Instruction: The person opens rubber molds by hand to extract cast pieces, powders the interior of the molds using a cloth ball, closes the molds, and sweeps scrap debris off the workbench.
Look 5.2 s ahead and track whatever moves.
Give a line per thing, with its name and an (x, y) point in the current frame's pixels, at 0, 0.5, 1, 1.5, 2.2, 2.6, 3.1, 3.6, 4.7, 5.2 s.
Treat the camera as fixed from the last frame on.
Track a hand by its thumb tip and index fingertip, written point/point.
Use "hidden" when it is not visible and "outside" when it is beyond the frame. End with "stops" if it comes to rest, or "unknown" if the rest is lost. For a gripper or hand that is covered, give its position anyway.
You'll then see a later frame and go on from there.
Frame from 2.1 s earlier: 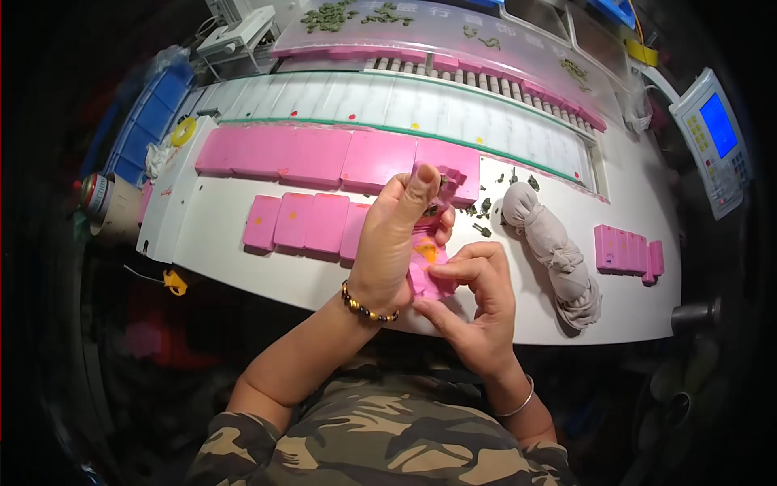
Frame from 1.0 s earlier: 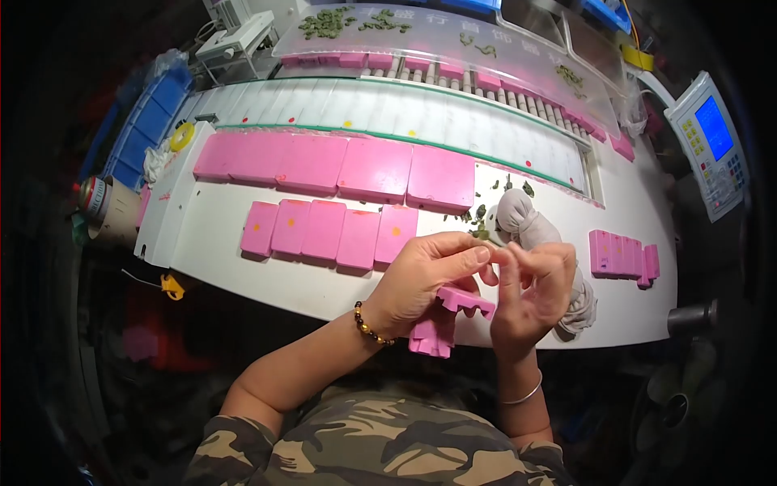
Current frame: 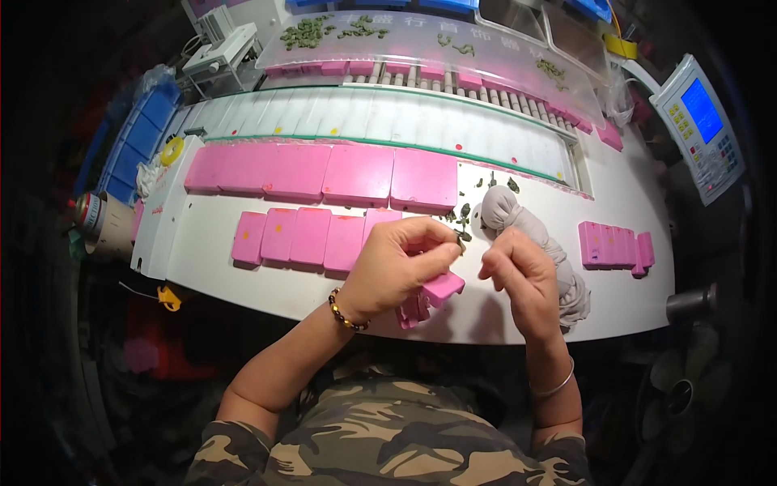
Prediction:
pink rubber mold with blue insert: (431, 295) (433, 284) (432, 238) (414, 217) (413, 220) (416, 223) (411, 217) (465, 167) (417, 188) (427, 225)
grey cloth powder ball: (537, 241) (537, 241) (537, 241) (537, 241) (537, 241) (537, 241) (537, 241) (537, 241) (519, 234) (454, 198)
small green cast piece: (461, 243) (460, 220) (529, 168) (557, 71) (559, 79) (567, 65) hidden hidden hidden hidden
left hand: (453, 250)/(455, 250) (452, 238)/(456, 226) (462, 178)/(467, 174) (431, 150)/(443, 152) (427, 150)/(442, 162) (430, 154)/(444, 165) (418, 148)/(435, 159) (436, 139)/(474, 162) (392, 118)/(450, 154) (416, 140)/(452, 162)
right hand: (482, 259)/(484, 274) (466, 238)/(460, 249) (545, 184)/(554, 192) (566, 65)/(571, 72) (570, 87)/(569, 86) (575, 73)/(577, 72) (582, 68)/(576, 64) (467, 226)/(454, 199) (519, 265)/(517, 204) (507, 242)/(472, 204)

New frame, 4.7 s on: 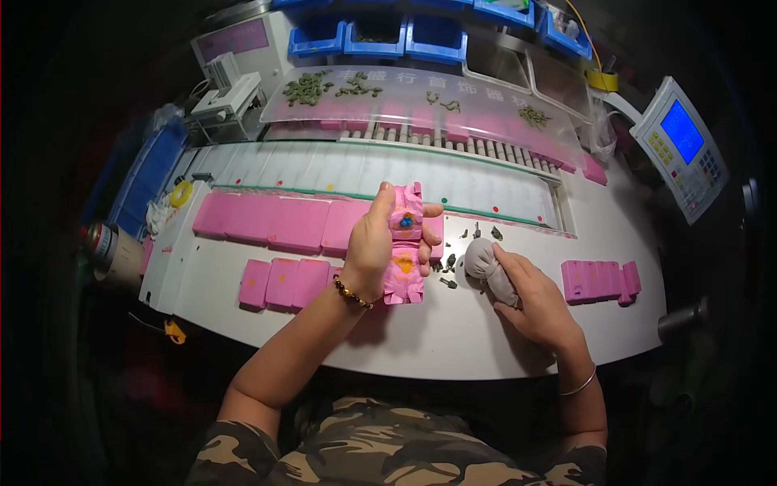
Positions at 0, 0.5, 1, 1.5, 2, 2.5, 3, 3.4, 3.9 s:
pink rubber mold with blue insert: (406, 244) (414, 277) (388, 250) (377, 242) (376, 232) (385, 242) (428, 287) (436, 263) (446, 245)
grey cloth powder ball: (499, 279) (435, 256) (444, 231) (423, 247) (413, 272) (516, 244) (542, 297) stops
left hand: (382, 183)/(435, 211) (404, 202)/(437, 218) (358, 189)/(408, 199) (338, 197)/(383, 172) (342, 189)/(385, 170) (350, 180)/(386, 206) (407, 219)/(442, 241) (428, 231)/(443, 240) (429, 265)/(404, 226)
right hand: (500, 307)/(497, 253) (482, 291)/(450, 260) (480, 266)/(458, 230) (481, 299)/(442, 257) (458, 304)/(425, 268) (526, 264)/(517, 230) (446, 262)/(437, 246) (448, 255)/(446, 236) (456, 245)/(467, 233)

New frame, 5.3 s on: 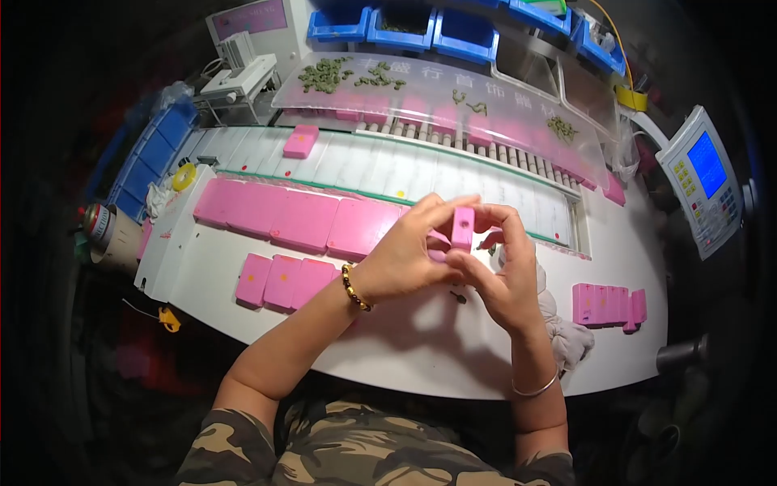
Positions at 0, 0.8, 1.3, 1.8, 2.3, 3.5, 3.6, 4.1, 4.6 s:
pink rubber mold with yellow cavity: (461, 231) (470, 222) (423, 267) (424, 263) (418, 265) (432, 287) (426, 284) (431, 285) (424, 281)
small green cast piece: hidden (488, 217) (432, 243) (426, 252) (468, 242) (455, 233) (451, 225) (475, 213) (568, 128)
left hand: (470, 275)/(477, 200) (470, 256)/(455, 201) (436, 212)/(449, 225) (422, 215)/(426, 222) (426, 195)/(435, 224) (455, 243)/(461, 241) (451, 237)/(458, 234) (453, 242)/(458, 230) (443, 227)/(450, 231)
right hand: (446, 262)/(471, 211) (512, 217)/(503, 191) (419, 287)/(448, 204) (436, 266)/(458, 222) (481, 247)/(497, 243) (460, 262)/(467, 259) (464, 255)/(469, 250) (490, 229)/(495, 234) (578, 121)/(582, 127)

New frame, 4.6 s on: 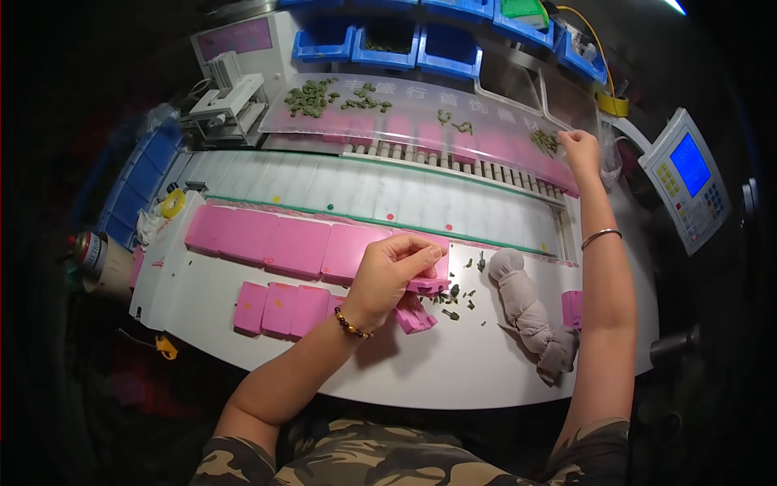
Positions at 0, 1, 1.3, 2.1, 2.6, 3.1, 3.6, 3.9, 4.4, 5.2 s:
pink rubber mold with yellow cavity: (419, 303) (486, 300) (433, 301) (418, 328) (404, 310) (384, 305) (346, 270) (390, 281) (435, 318) (292, 164)
pink rubber mold with yellow cavity: (338, 307) (338, 307) (338, 307) (338, 307) (338, 307) (338, 307) (338, 307) (338, 307) (338, 307) (340, 334)
grey cloth powder ball: (529, 312) (529, 312) (529, 312) (466, 289) (489, 257) (441, 303) (525, 288) (546, 349) stops
left hand: (435, 250)/(441, 253) (450, 233)/(479, 255) (414, 221)/(455, 257) (416, 235)/(449, 261) (393, 229)/(431, 247) (356, 217)/(403, 199) (310, 209)/(360, 213) (374, 219)/(396, 234) (418, 317)/(429, 279) (299, 172)/(283, 165)
right hand: (561, 133)/(565, 138) (472, 320)/(461, 304) (468, 338)/(460, 310) (499, 319)/(477, 282) (522, 294)/(510, 244) (475, 347)/(441, 306) (545, 302)/(532, 265) (475, 296)/(480, 252) (449, 300)/(454, 276) (349, 356)/(351, 328)

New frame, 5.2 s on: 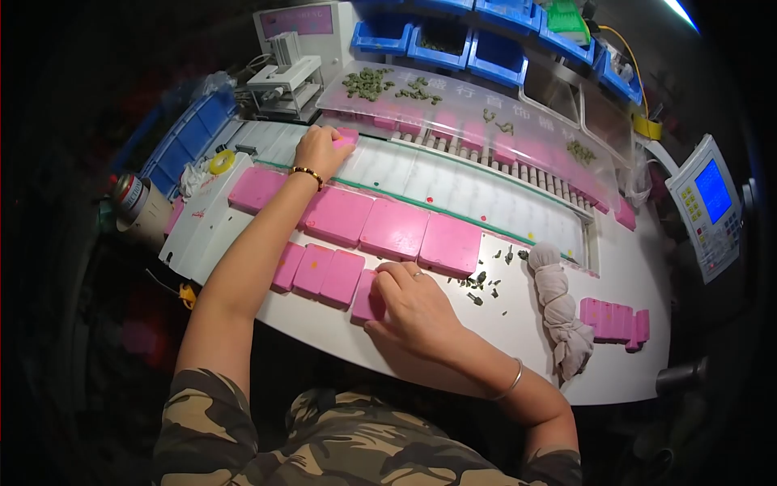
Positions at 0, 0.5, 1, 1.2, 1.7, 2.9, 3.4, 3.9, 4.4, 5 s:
pink rubber mold with yellow cavity: (345, 139) (314, 134) (314, 134) (314, 134) (314, 134) (314, 134) (314, 134) (314, 134) hidden hidden
pink rubber mold with yellow cavity: (369, 299) (481, 228) (466, 244) (480, 232) (484, 251) (450, 277) (451, 279) (454, 279) (448, 276) (456, 279)
left hand: (349, 149)/(334, 141) (479, 229)/(491, 223) (468, 286)/(491, 225) (480, 267)/(484, 213) (478, 225)/(485, 228) (477, 233)/(477, 245) (472, 252)/(471, 251) (477, 251)/(478, 250) (473, 234)/(476, 240) (475, 243)/(480, 245)
right hand: (374, 322)/(382, 294) (472, 264)/(499, 231) (468, 264)/(479, 226) (500, 240)/(500, 210) (500, 248)/(493, 213) (488, 251)/(492, 249) (479, 260)/(490, 265) (478, 265)/(485, 270) (478, 258)/(492, 249) (481, 258)/(486, 256)

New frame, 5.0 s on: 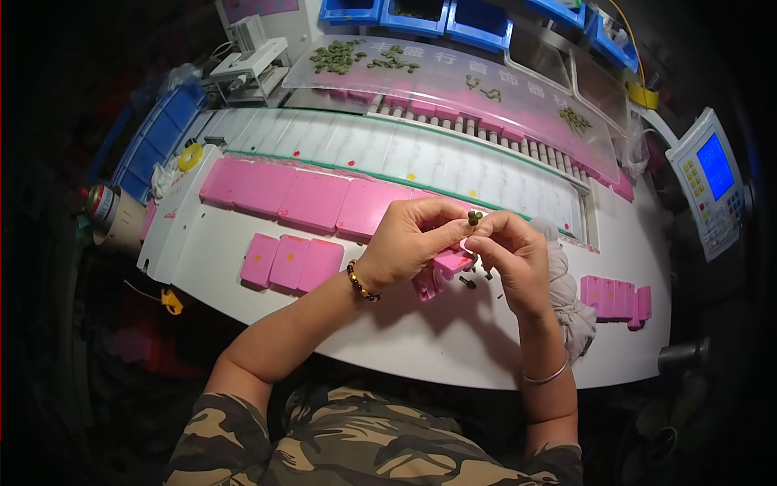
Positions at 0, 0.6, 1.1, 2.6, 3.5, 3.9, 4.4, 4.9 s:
pink rubber mold with yellow cavity: (442, 269) (438, 264) (433, 264) (493, 253) (442, 264) (440, 285) (431, 260) (415, 245)
grey cloth powder ball: (565, 295) (565, 295) (565, 295) (565, 295) (562, 258) (466, 278) (460, 272) (489, 262)
left hand: (463, 225)/(469, 225) (459, 219)/(463, 217) (455, 220)/(458, 228) (473, 200)/(511, 236) (435, 204)/(474, 234) (439, 215)/(468, 244) (411, 197)/(447, 205) (376, 194)/(426, 181)
right hand: (470, 242)/(475, 238) (468, 235)/(468, 233) (466, 239)/(472, 240) (474, 301)/(468, 271) (567, 286)/(571, 230) (499, 303)/(477, 263) (500, 307)/(471, 268) (513, 308)/(503, 268)

